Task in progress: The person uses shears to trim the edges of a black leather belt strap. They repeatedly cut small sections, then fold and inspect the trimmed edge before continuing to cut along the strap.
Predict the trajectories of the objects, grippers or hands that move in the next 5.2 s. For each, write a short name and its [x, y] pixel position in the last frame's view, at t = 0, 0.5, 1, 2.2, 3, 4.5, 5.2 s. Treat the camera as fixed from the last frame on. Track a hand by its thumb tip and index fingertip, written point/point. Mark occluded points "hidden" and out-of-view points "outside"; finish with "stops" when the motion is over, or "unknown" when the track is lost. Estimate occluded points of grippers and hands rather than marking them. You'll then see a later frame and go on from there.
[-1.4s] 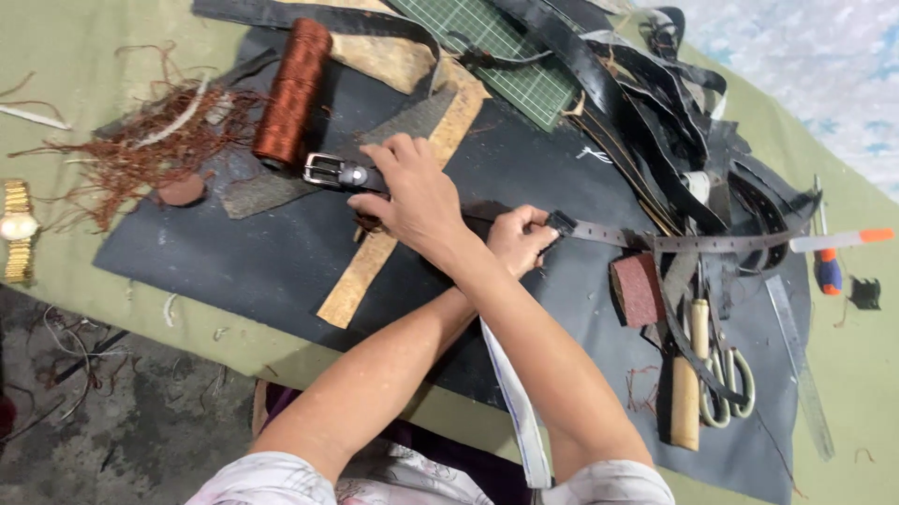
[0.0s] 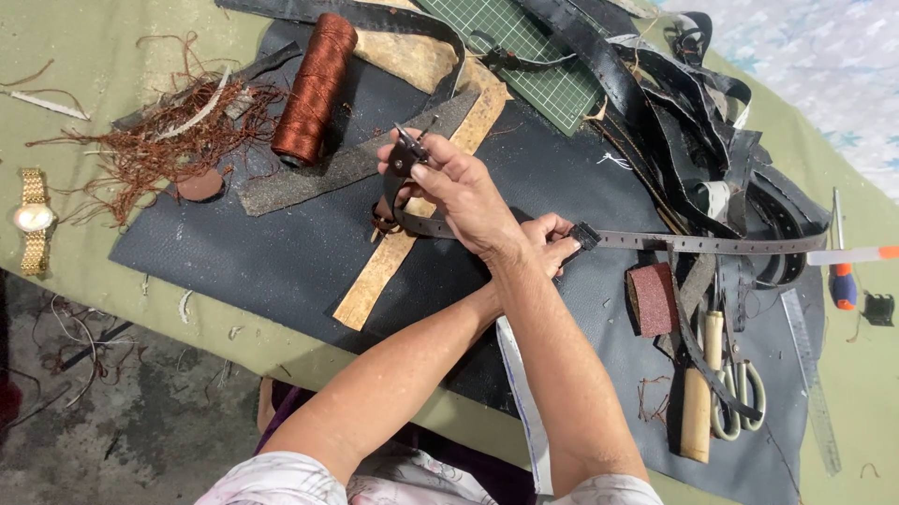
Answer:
brown belt with metal buckle: [601, 238] [611, 237] [654, 258] stops
black leather strap with white backing: [508, 344] [547, 268] [515, 330] [521, 328] [515, 327] [511, 323] [516, 332]
left hand: [575, 242]/[576, 232] [574, 235]/[575, 228] [598, 245]/[598, 242] [597, 260]/[604, 255] [594, 256]/[595, 251] [585, 247]/[584, 243] [609, 269]/[607, 257]
right hand: [409, 170]/[395, 131] [339, 173]/[342, 139] [658, 244]/[653, 226] [620, 256]/[615, 250] [612, 254]/[616, 237] [599, 252]/[599, 249] [605, 251]/[603, 245]

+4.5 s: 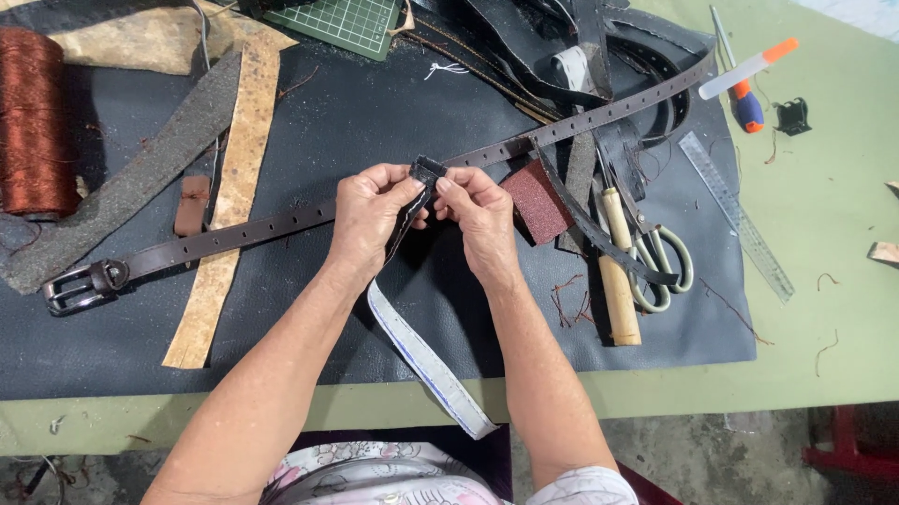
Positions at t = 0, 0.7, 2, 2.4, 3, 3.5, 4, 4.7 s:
short black leather strip: [584, 224] [584, 224] [566, 205] [567, 170] [592, 171] [592, 171] [591, 169] [597, 159]
left hand: [424, 180]/[424, 176] [444, 196]/[444, 183] [419, 178]/[419, 176] [418, 174]/[416, 175] [431, 184]/[428, 184] [434, 189]/[430, 189] [428, 177]/[423, 179] [438, 190]/[435, 195]
right hand: [438, 181]/[440, 176] [452, 175]/[451, 169] [572, 235]/[572, 207] [600, 212]/[592, 203] [439, 184]/[439, 180] [441, 188]/[441, 188] [621, 246]/[636, 237] [451, 196]/[449, 181]

